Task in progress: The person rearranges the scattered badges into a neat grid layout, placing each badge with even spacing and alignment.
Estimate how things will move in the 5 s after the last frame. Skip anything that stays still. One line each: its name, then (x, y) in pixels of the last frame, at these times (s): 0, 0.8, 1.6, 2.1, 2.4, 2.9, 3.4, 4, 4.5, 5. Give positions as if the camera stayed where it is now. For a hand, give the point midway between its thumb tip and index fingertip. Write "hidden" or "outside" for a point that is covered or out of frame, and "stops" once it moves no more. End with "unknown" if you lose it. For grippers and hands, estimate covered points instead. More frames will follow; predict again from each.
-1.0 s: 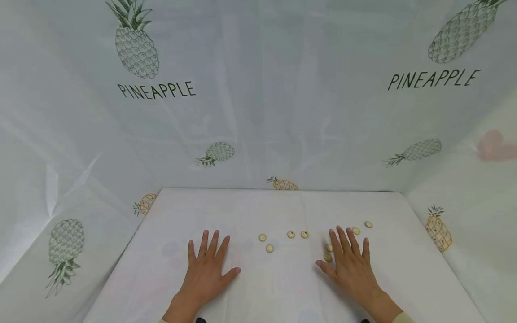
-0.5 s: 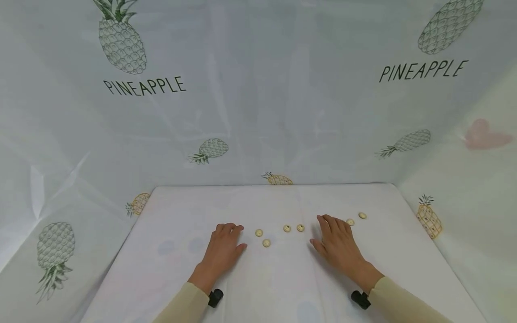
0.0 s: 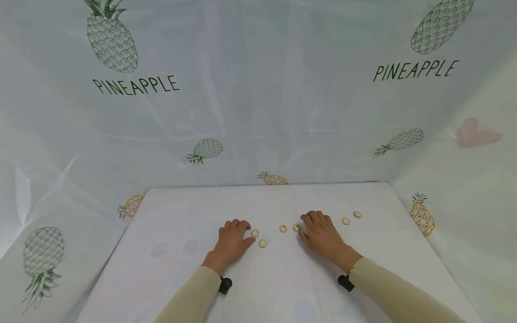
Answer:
round cream badge with dark mark: (296, 228) (295, 227) (294, 227) (294, 227) (295, 227) (295, 226) (296, 222) (292, 212) stops
right hand: (304, 228) (300, 230) (300, 231) (299, 230) (299, 230) (298, 231) (300, 226) (297, 215) stops

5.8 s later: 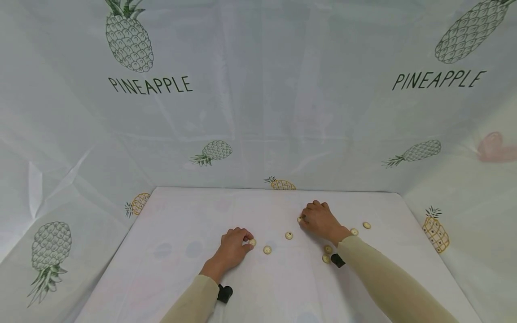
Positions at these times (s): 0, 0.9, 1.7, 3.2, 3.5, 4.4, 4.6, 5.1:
round cream badge with dark mark: (289, 235) (289, 235) (287, 235) (292, 228) (296, 219) (285, 220) stops
right hand: (304, 223) (299, 223) (292, 239) (296, 232) (299, 222) (288, 223) stops

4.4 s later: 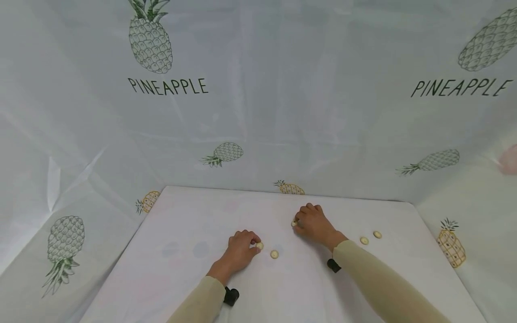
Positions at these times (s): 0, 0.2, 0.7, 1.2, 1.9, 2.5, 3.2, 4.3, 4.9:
right hand: (297, 227) (297, 227) (296, 227) (297, 226) (326, 230) (345, 255) (340, 272) (336, 273) (339, 270)

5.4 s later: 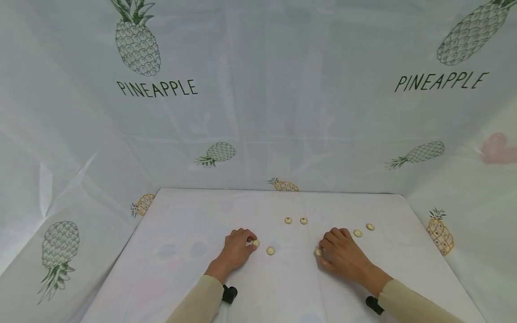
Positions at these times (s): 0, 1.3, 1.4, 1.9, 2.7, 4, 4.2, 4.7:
round cream badge: (318, 252) (293, 228) (293, 228) (292, 227) (290, 225) (272, 220) stops
right hand: (324, 254) (298, 229) (298, 229) (297, 230) (295, 228) (276, 223) stops

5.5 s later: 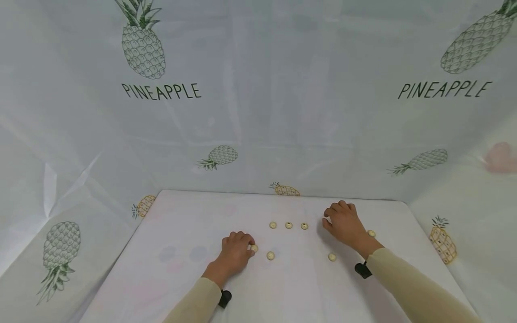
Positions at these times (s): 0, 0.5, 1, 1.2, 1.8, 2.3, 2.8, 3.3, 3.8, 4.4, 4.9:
round cream badge: (358, 239) (358, 239) (358, 239) (358, 238) (356, 239) (357, 239) (357, 239) (352, 236) (334, 232) (313, 234) (307, 237)
right hand: (329, 222) (358, 228) (367, 239) (367, 241) (363, 244) (363, 245) (363, 245) (360, 240) (340, 235) (317, 237) (311, 241)

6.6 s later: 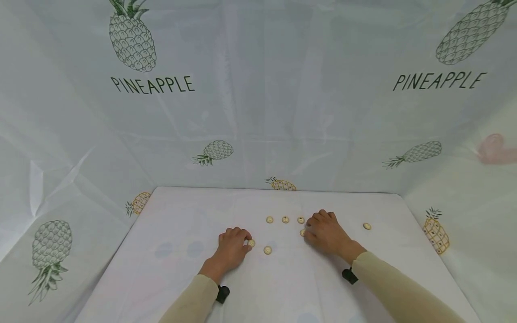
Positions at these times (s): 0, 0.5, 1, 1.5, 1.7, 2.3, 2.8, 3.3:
right hand: (310, 232) (332, 237) (335, 253) (330, 253) (329, 254) (329, 254) (328, 253) (326, 248)

